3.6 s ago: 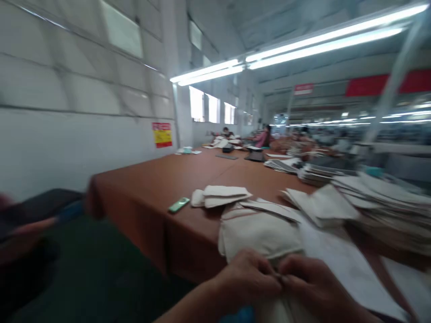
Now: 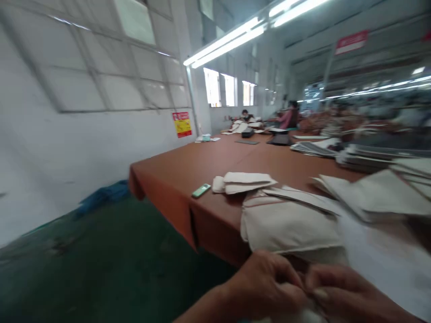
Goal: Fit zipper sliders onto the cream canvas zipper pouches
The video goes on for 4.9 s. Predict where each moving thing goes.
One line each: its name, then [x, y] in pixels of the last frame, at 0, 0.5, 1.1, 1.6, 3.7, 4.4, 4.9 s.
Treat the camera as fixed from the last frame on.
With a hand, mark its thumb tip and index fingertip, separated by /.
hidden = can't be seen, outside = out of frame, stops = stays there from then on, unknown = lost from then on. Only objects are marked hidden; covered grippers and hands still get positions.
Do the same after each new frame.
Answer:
cream canvas zipper pouch: [296, 316] [317, 320] outside outside [373, 176] [365, 188] [365, 188]
cream canvas zipper pouch: [303, 198] [303, 198] [303, 198] [303, 198] [303, 198] [329, 161] [335, 215]
left hand: [302, 306]/[306, 302] [327, 281]/[318, 296] [346, 307]/[328, 303] [377, 309]/[357, 316] unknown

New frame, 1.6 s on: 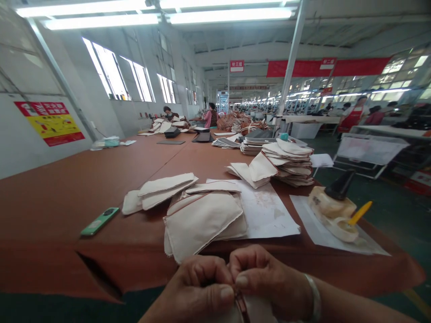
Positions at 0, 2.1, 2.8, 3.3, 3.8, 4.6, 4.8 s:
cream canvas zipper pouch: [246, 310] [253, 161] [251, 171] stops
cream canvas zipper pouch: [213, 188] [213, 188] [225, 157] [231, 200] [243, 285] [244, 280] [246, 279]
right hand: [239, 286]/[240, 287] [257, 152]/[257, 153] unknown

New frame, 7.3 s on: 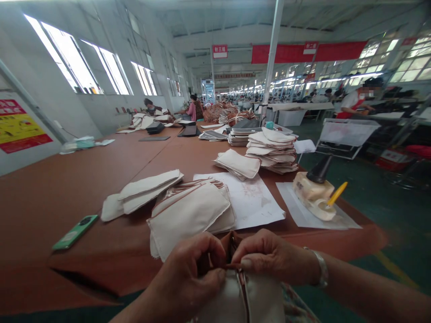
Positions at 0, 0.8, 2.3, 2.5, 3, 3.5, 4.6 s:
cream canvas zipper pouch: [242, 294] [252, 300] [253, 292] [212, 298] [208, 304] [218, 303] [215, 299]
left hand: [219, 274]/[223, 272] [220, 270]/[224, 285] [245, 279]/[216, 285] [223, 271]/[205, 296] [221, 300]/[215, 285] [223, 278]/[211, 277] [221, 282]/[214, 290]
right hand: [243, 267]/[234, 275] [243, 280]/[235, 278] [263, 284]/[237, 244] [246, 311]/[241, 276] [237, 276]/[223, 254] [223, 271]/[228, 275] [233, 278]/[225, 282]

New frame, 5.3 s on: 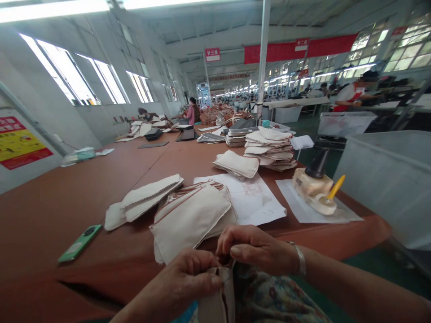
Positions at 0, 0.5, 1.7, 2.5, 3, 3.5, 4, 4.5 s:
cream canvas zipper pouch: [219, 294] [218, 296] [226, 293] [229, 295] [227, 304] [236, 311] [236, 302] [237, 286]
left hand: [227, 284]/[222, 292] [228, 272]/[221, 283] [224, 275]/[220, 284] [220, 266]/[214, 278] [231, 269]/[222, 288] [233, 289]/[227, 306] [238, 275]/[228, 291] [220, 260]/[224, 278]
right hand: [233, 256]/[228, 259] [235, 274]/[224, 271] [233, 266]/[231, 272] [225, 267]/[223, 265] [240, 285]/[239, 293] [241, 267]/[240, 288] [241, 272]/[247, 280] [242, 262]/[249, 266]

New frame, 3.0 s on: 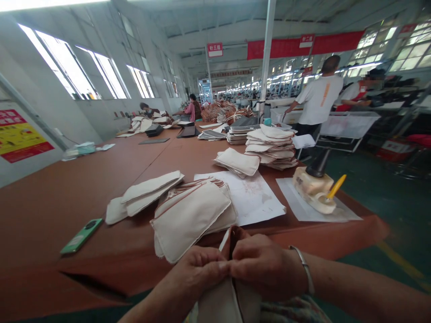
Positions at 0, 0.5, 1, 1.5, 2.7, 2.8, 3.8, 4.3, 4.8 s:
cream canvas zipper pouch: [226, 296] [234, 303] [234, 295] [236, 280] [217, 253] [223, 247] [238, 157] stops
cream canvas zipper pouch: [191, 216] [191, 216] [191, 216] [191, 216] [191, 216] [191, 216] [207, 203] [210, 217] [217, 248]
left hand: [230, 263]/[221, 281] [232, 282]/[225, 298] [237, 269]/[227, 284] [219, 254]/[223, 271] [247, 223]/[251, 232] [260, 236]/[260, 230] [203, 186]/[205, 185] unknown
right hand: [238, 279]/[237, 286] [241, 261]/[239, 281] [240, 266]/[246, 274] [241, 256]/[248, 260] [258, 248]/[245, 231] [261, 234]/[257, 242] [238, 175]/[239, 174] unknown

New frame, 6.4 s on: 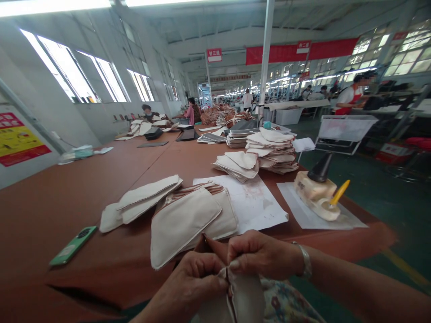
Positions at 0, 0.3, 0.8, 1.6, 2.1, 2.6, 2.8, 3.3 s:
cream canvas zipper pouch: [232, 298] [233, 302] [232, 312] outside outside outside outside [257, 312]
left hand: [230, 288]/[230, 295] [229, 283]/[229, 292] [228, 281]/[223, 291] [228, 294]/[221, 307] [234, 295]/[221, 313] outside/[226, 308] [229, 288]/[228, 310] [206, 321]/outside
right hand: [231, 274]/[236, 272] [227, 265]/[238, 273] [228, 278]/[228, 275] [243, 312]/[242, 322] [233, 301]/[243, 301] [243, 298]/[247, 298] [242, 299]/[245, 298] [253, 251]/[254, 250]

